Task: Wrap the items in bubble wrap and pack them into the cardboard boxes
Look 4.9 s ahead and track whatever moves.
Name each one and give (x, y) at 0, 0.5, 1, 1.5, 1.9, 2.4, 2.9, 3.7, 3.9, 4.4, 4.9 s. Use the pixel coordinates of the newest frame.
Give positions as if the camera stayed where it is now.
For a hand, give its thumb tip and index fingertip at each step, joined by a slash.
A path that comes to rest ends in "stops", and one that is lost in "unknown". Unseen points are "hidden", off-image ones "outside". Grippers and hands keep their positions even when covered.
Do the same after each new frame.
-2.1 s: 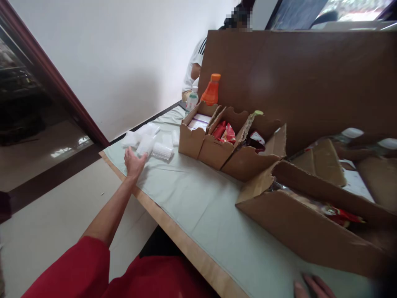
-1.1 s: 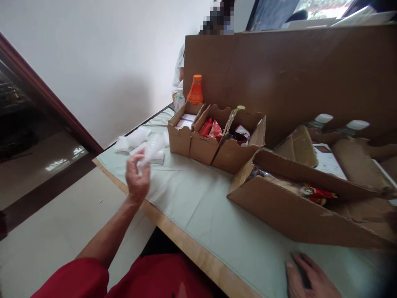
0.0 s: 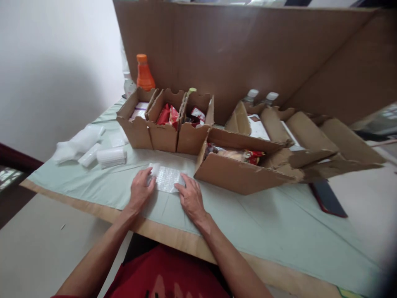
bubble wrap sheet: (166, 179) (207, 206) (216, 213) (218, 214) (211, 212) (213, 220) (174, 207) (175, 198) stops
left hand: (154, 178)/(154, 169) (171, 197)/(174, 189) (195, 210)/(202, 199) (197, 222)/(200, 203) (185, 205)/(187, 193) (182, 198)/(184, 196) (171, 177)/(174, 165) (162, 217)/(166, 206) (162, 216)/(167, 205) (165, 223)/(171, 215) (163, 213)/(167, 206)
right hand: (184, 191)/(174, 185) (240, 229)/(228, 217) (236, 225)/(230, 210) (242, 230)/(244, 215) (240, 215)/(242, 203) (240, 228)/(239, 218) (185, 235)/(176, 224) (190, 224)/(187, 214) (190, 233)/(183, 223) (185, 219)/(176, 217) (188, 218)/(182, 212)

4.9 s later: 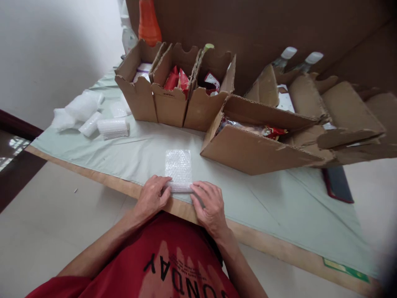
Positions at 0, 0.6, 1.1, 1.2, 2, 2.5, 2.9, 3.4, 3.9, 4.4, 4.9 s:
bubble wrap sheet: (179, 171) (181, 174) (182, 174) (181, 178) (179, 175) (176, 182) (194, 193) (390, 166) (272, 157) (281, 153) (281, 153)
cardboard box with cracker packet: (261, 138) (261, 138) (261, 138) (261, 138) (261, 138) (261, 138) (261, 138) (266, 137) (267, 138) (281, 127) (262, 142)
left hand: (168, 186)/(172, 180) (170, 187)/(174, 180) (174, 185)/(176, 176) (172, 186)/(176, 178) (167, 176)/(169, 173) (168, 185)/(170, 163) (185, 196)/(195, 179) (236, 145)/(259, 128) (235, 146)/(248, 147) (227, 142)/(240, 106) (235, 148)/(222, 129)
right hand: (193, 192)/(188, 186) (189, 187)/(183, 182) (189, 187)/(183, 180) (188, 188)/(183, 182) (187, 174)/(187, 169) (185, 184)/(183, 177) (200, 196)/(198, 189) outside (280, 151)/(281, 158) (365, 144)/(358, 134) (280, 166)/(278, 156)

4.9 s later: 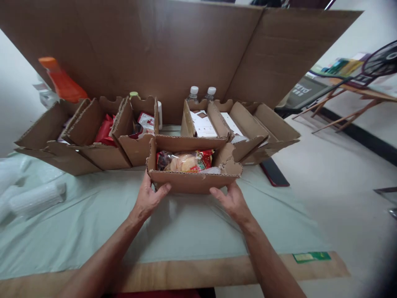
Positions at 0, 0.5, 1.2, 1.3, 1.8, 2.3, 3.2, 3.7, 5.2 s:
bubble wrap sheet: (211, 171) (177, 163) (195, 215) (171, 231) hidden hidden hidden hidden hidden
cardboard box with cracker packet: (192, 166) (133, 162) (162, 207) (132, 220) (194, 188) (197, 178) (187, 168) (176, 148) (170, 125)
left hand: (170, 181)/(159, 162) (106, 186)/(95, 169) (118, 231)/(110, 206) (102, 237)/(96, 218) (163, 189)/(157, 166) (184, 206)/(169, 180) (168, 192)/(164, 171) (162, 186)/(159, 170) (163, 184)/(158, 172)
right hand: (211, 186)/(212, 172) (177, 183)/(180, 162) (192, 227)/(201, 197) (179, 246)/(188, 212) (211, 222)/(220, 205) unknown

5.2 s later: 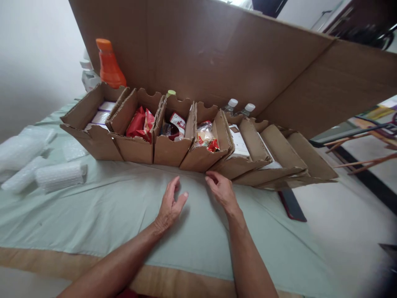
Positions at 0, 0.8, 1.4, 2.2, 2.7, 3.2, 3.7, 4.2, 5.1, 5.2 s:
long bubble wrap sheet: (61, 176) (61, 176) (61, 176) (61, 176) (61, 176) (61, 176) (61, 176) (61, 176) (161, 257) (165, 255)
cardboard box with dark red packet: (174, 132) (174, 132) (169, 144) (213, 215) (220, 193) (224, 182) (226, 190) stops
left hand: (185, 192)/(180, 178) (184, 189)/(178, 177) (151, 225)/(151, 208) (158, 223)/(148, 192) (179, 211)/(176, 187) (176, 200)/(176, 187) (169, 223)/(168, 195) (74, 191)/(77, 174) (150, 235)/(156, 216) (162, 249)/(159, 222)
right hand: (206, 176)/(202, 174) (184, 157)/(184, 138) (178, 163)/(173, 163) (244, 271)/(246, 239) (231, 217)/(231, 205) (226, 206)/(226, 201) (219, 213)/(223, 202) (203, 243)/(205, 223) (173, 245)/(177, 221) (177, 242)/(179, 222)

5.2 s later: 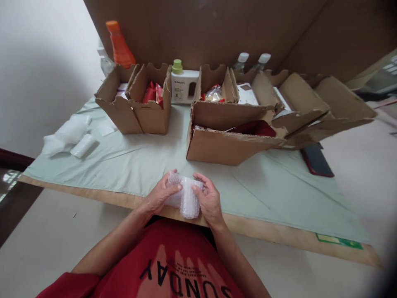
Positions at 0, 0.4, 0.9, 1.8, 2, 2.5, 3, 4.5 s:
long bubble wrap sheet: (185, 195) (196, 188) (190, 188) (194, 180) (195, 183) (194, 179) (195, 189) (172, 161)
left hand: (181, 183)/(178, 173) (179, 176)/(179, 175) (169, 178)/(167, 177) (185, 183)/(189, 170) (181, 185)/(182, 170) (157, 175)/(153, 165) (154, 173)/(154, 172) (161, 178)/(163, 168)
right hand: (194, 184)/(195, 174) (228, 193)/(231, 182) (224, 192)/(220, 192) (198, 182)/(197, 169) (206, 184)/(211, 171) (239, 179)/(241, 170) (241, 188)/(240, 185) (182, 186)/(182, 176)

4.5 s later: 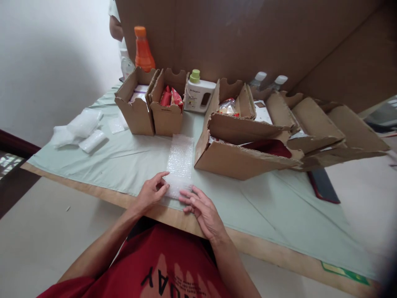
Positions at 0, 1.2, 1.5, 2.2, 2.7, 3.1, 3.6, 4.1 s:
long bubble wrap sheet: (180, 167) (178, 167) (177, 173) (177, 172) (177, 176) (177, 181) (175, 185) (177, 180)
left hand: (168, 184)/(170, 174) (168, 195)/(174, 189) (166, 193)/(170, 189) (168, 194)/(170, 187) (165, 189)/(169, 183) (166, 193)/(171, 186) (167, 194)/(171, 186) (164, 182)/(161, 170)
right hand: (190, 196)/(189, 185) (184, 194)/(178, 192) (186, 197)/(182, 193) (182, 198)/(179, 193) (179, 201)/(178, 191) (184, 197)/(181, 189) (183, 195)/(181, 188) (184, 188)/(183, 179)

